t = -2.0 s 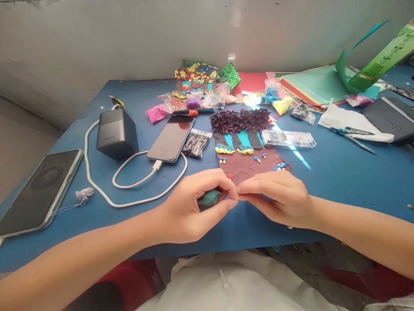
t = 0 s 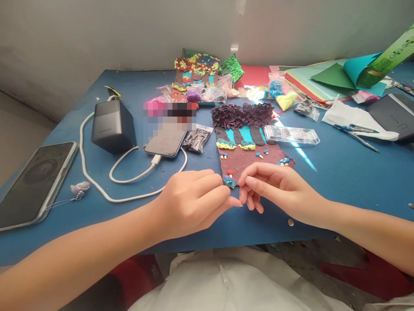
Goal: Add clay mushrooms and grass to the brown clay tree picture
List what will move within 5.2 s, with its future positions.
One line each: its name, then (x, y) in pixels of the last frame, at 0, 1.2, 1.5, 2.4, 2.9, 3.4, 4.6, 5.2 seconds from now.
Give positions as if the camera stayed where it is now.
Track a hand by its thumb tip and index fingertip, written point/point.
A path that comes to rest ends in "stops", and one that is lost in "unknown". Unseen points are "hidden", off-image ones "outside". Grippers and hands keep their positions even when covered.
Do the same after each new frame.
left hand: (235, 199)/(220, 204) (238, 199)/(220, 204) (231, 190)/(233, 192) (227, 187)/(223, 193) (228, 189)/(222, 195) (227, 188)/(220, 196) (207, 179)/(218, 175) (206, 178)/(219, 174)
right hand: (243, 178)/(241, 189) (246, 184)/(247, 189) (254, 171)/(260, 188) (253, 190)/(260, 193) (253, 192)/(271, 192) (254, 199)/(274, 195) (247, 216)/(219, 175) (235, 217)/(221, 180)

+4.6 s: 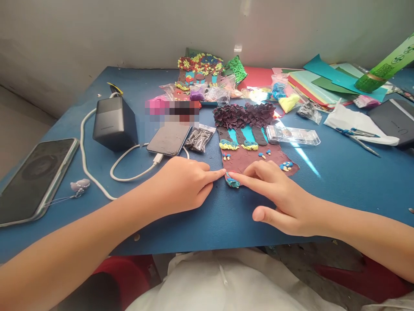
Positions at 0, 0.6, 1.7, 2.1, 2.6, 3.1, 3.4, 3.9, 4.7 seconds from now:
left hand: (209, 179)/(220, 176) (209, 178)/(222, 175) (220, 179)/(225, 179) (221, 177)/(222, 179) (225, 176)/(227, 175) (220, 178)/(221, 182) (220, 177)/(226, 179) (219, 176)/(229, 173) (220, 199)/(240, 189)
right hand: (251, 217)/(223, 175) (238, 219)/(224, 181) (240, 195)/(229, 182) (237, 195)/(228, 180) (239, 190)/(230, 178) (245, 188)/(231, 180) (244, 188)/(231, 180) (250, 186)/(235, 181) (257, 175)/(257, 189)

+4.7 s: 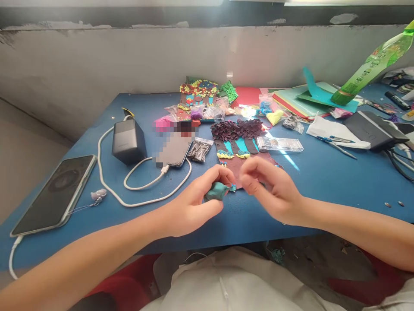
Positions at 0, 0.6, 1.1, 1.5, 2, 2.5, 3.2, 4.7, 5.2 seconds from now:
teal clay lump: (217, 192) (206, 181) hidden hidden hidden hidden hidden hidden (213, 185)
left hand: (218, 198)/(233, 188) (224, 174)/(224, 184) (220, 176)/(225, 178) (220, 177)/(224, 177) (219, 178)/(224, 176) (218, 178)/(223, 175) (218, 179)/(223, 176) (218, 180)/(223, 176) (216, 171)/(227, 166)
right hand: (243, 176)/(244, 187) (248, 163)/(248, 173) (237, 182)/(253, 187) (237, 186)/(256, 185) (234, 191)/(247, 186) (244, 203)/(238, 178) (243, 205)/(235, 186) (243, 195)/(241, 195) (240, 188)/(240, 185)

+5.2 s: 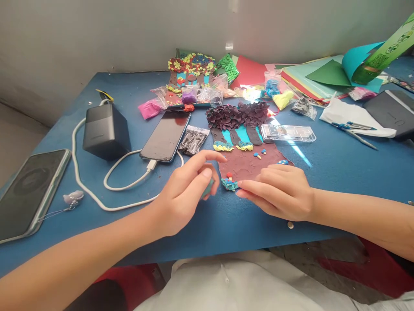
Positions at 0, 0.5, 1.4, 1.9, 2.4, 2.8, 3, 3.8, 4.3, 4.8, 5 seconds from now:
teal clay lump: (208, 187) (211, 210) hidden hidden hidden hidden hidden hidden (221, 218) (235, 203) (226, 196)
left hand: (211, 170)/(226, 163) (220, 183)/(230, 167) (226, 167)/(189, 204) (220, 188)/(199, 204) (216, 176)/(202, 187) (216, 182)/(213, 182) (213, 181)/(219, 177) (212, 181)/(217, 178) (227, 191)/(244, 193) (239, 209)/(254, 200) (224, 196)/(236, 201)
right hand: (242, 191)/(241, 187) (223, 205)/(219, 211) (252, 161)/(254, 170) (251, 164)/(266, 175) (251, 164)/(272, 175) (238, 190)/(238, 173) (244, 203)/(235, 177) (242, 199)/(232, 181) (242, 212)/(237, 201) (249, 207)/(248, 211) (273, 198)/(267, 204)

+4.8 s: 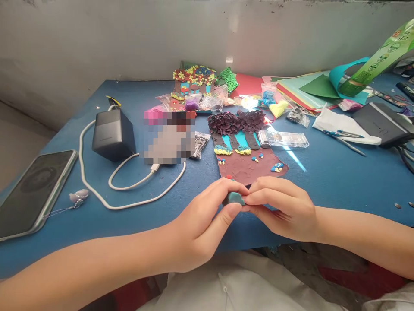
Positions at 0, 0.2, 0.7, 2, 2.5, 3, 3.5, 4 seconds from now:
teal clay lump: (234, 200) (226, 193) (197, 179) hidden hidden hidden hidden hidden
left hand: (238, 204)/(251, 197) (224, 192)/(236, 199) (215, 172)/(212, 183) (214, 173)/(219, 174) (217, 182)/(218, 182) (215, 183)/(214, 186) stops
right hand: (247, 203)/(246, 207) (267, 193)/(263, 200) (256, 175)/(241, 177) (235, 176)/(247, 184) (234, 179)/(254, 191) (233, 196)/(222, 169) (227, 208)/(223, 179) (227, 204)/(222, 180)

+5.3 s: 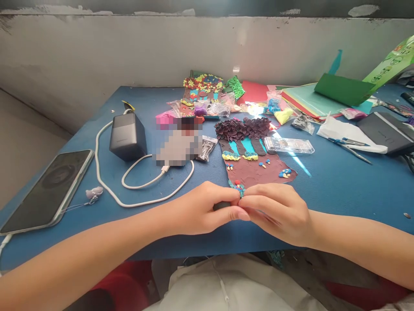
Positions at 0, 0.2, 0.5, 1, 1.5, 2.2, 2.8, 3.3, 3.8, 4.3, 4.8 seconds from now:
teal clay lump: (222, 206) (222, 210) (215, 202) hidden hidden (211, 190) (213, 191) (210, 185) (217, 194) (225, 214) (223, 213)
small teal clay bit: hidden hidden hidden hidden (252, 191) (242, 190) (244, 196) (260, 192) (230, 225) (239, 216) (248, 207)
left hand: (247, 214)/(229, 221) (250, 230)/(226, 225) (239, 203)/(215, 213) (231, 195)/(208, 207) (230, 193)/(206, 205) (234, 190)/(233, 195) (241, 192)/(241, 198) (241, 184)/(235, 193) (246, 189)/(241, 198) (250, 207)/(247, 218) (253, 209)/(244, 227)
right hand: (244, 210)/(240, 211) (248, 212)/(235, 214) (250, 183)/(250, 188) (248, 187)/(265, 197) (251, 187)/(267, 199) (242, 192)/(242, 190) (245, 196)/(239, 194) (260, 196)/(253, 201) (225, 225)/(255, 214) (234, 213)/(263, 220) (251, 214)/(258, 233)

